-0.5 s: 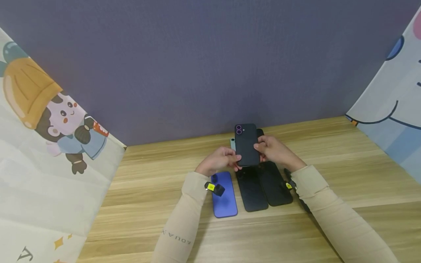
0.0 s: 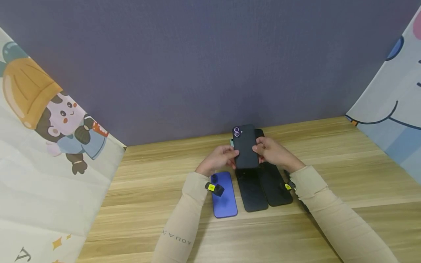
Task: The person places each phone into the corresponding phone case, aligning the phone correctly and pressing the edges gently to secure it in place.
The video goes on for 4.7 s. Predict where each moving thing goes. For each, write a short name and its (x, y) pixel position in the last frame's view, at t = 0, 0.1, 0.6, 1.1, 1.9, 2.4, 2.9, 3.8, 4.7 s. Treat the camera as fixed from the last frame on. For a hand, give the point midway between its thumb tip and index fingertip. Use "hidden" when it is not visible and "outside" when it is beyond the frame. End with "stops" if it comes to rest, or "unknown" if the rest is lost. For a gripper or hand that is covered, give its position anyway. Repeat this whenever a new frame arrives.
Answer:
purple phone in black case: (245, 147) (245, 147) (243, 152) (242, 153) (244, 152) (262, 142) (278, 140) (278, 146) (273, 146)
light blue phone: (232, 144) (232, 144) (232, 144) (232, 144) (232, 144) (232, 144) (232, 144) (232, 160) (233, 154)
black case with narrow camera cutout: (259, 134) (259, 134) (259, 134) (259, 134) (259, 134) (259, 134) (259, 134) (259, 134) (252, 145)
left hand: (241, 156) (241, 155) (238, 161) (238, 163) (240, 162) (237, 159) (237, 159) (240, 165) (240, 169)
right hand: (256, 148) (256, 149) (254, 155) (253, 156) (255, 153) (272, 144) (289, 141) (291, 144) (283, 145)

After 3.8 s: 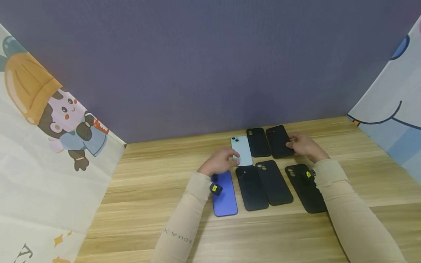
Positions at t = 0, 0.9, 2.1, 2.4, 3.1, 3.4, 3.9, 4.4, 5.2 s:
purple phone in black case: (280, 142) (274, 142) (262, 142) stops
light blue phone: (241, 151) (242, 145) (229, 148) (228, 147) (223, 147) (223, 147) (223, 146) (221, 147) (220, 148)
black case with square camera cutout: (274, 183) (274, 183) (274, 183) (274, 183) (274, 183) (274, 180) (271, 178) (270, 178) (269, 175)
black case with narrow camera cutout: (259, 142) (255, 140) (242, 141) stops
left hand: (242, 160) (242, 164) (232, 158) (236, 159) (227, 161) (221, 155) (220, 153) (220, 155) (217, 156)
right hand: (291, 139) (284, 140) (273, 149) (273, 159) (273, 165) (272, 170) (267, 163) (267, 168) (270, 164)

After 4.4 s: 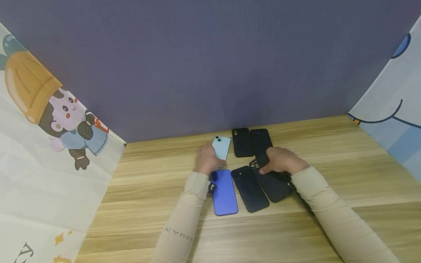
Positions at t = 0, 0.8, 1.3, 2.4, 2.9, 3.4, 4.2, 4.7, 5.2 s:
light blue phone: (220, 150) (219, 152) (218, 152) (225, 144) (231, 142) (234, 141) (240, 143) (242, 146) (241, 147)
black case with square camera cutout: (270, 180) (270, 177) (270, 171) (266, 145) (265, 141) (264, 140) (262, 140) (261, 144) (259, 144)
left hand: (220, 155) (217, 157) (215, 156) (223, 150) (227, 147) (230, 148) (239, 148) stops
right hand: (268, 170) (271, 166) (273, 161) (275, 139) (274, 136) (273, 133) (271, 134) (270, 137) (268, 138)

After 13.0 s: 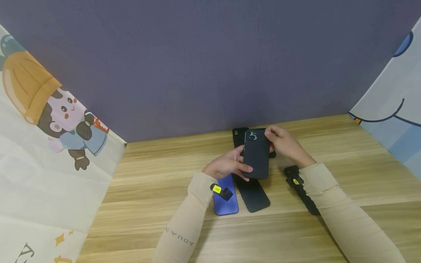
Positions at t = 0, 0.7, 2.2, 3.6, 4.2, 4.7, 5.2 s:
light blue phone: (256, 153) (255, 157) (253, 148) (252, 138) stops
black case with square camera cutout: (257, 153) (256, 157) (253, 148) (252, 138) stops
right hand: (268, 134) (268, 137) (263, 140) (263, 143) stops

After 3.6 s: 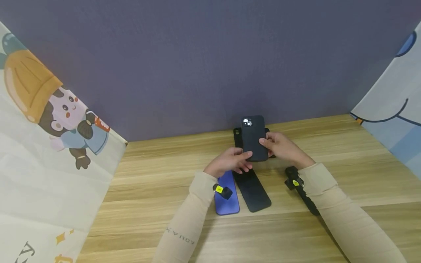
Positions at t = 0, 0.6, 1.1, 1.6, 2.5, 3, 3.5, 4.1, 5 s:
light blue phone: (254, 139) (253, 139) (253, 140) (253, 141) (255, 139) (255, 139) (255, 138) (253, 141) (250, 147)
black case with square camera cutout: (254, 139) (253, 139) (253, 140) (253, 141) (255, 139) (255, 139) (255, 138) (253, 141) (250, 147)
left hand: (254, 157) (252, 161) (251, 163) (251, 163) (252, 161) (251, 161) (251, 160) (251, 163) (243, 146)

